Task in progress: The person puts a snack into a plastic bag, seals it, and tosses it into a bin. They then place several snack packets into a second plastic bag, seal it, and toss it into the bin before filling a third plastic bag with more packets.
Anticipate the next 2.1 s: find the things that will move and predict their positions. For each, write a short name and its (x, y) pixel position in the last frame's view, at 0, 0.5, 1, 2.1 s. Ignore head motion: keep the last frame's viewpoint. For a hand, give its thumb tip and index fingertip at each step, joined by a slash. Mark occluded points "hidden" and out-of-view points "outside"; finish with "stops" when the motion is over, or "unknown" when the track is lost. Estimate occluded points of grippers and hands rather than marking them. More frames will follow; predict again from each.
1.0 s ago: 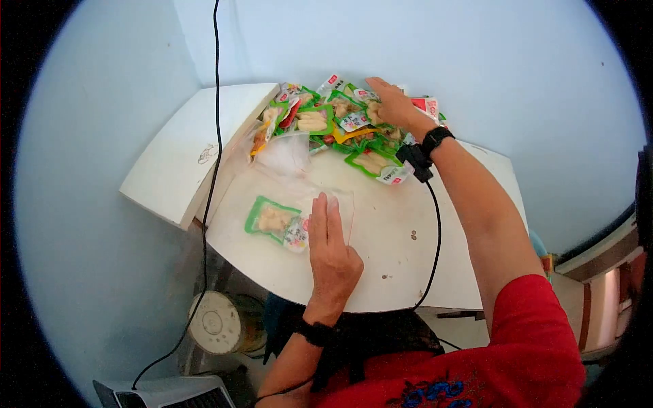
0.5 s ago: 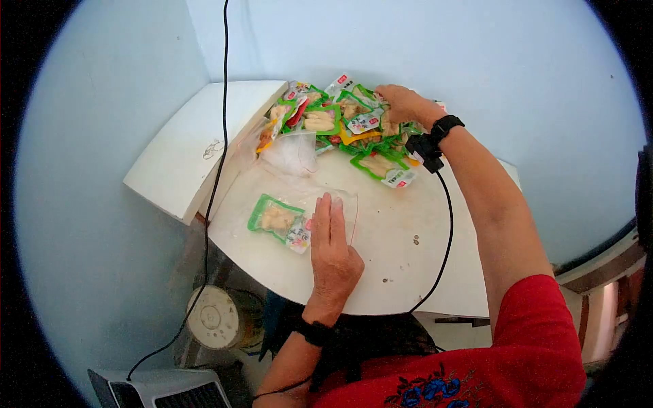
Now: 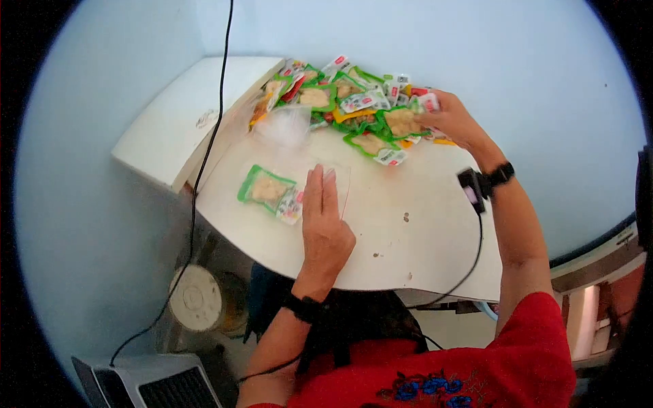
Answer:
green and white snack packet: (407, 118) (368, 200) (295, 169) (290, 181)
left hand: (329, 221)/(330, 173) (336, 214)/(334, 173) stops
right hand: (416, 119)/(414, 106) (380, 191)/(368, 188) (325, 172)/(312, 172) (325, 191)/(315, 189)

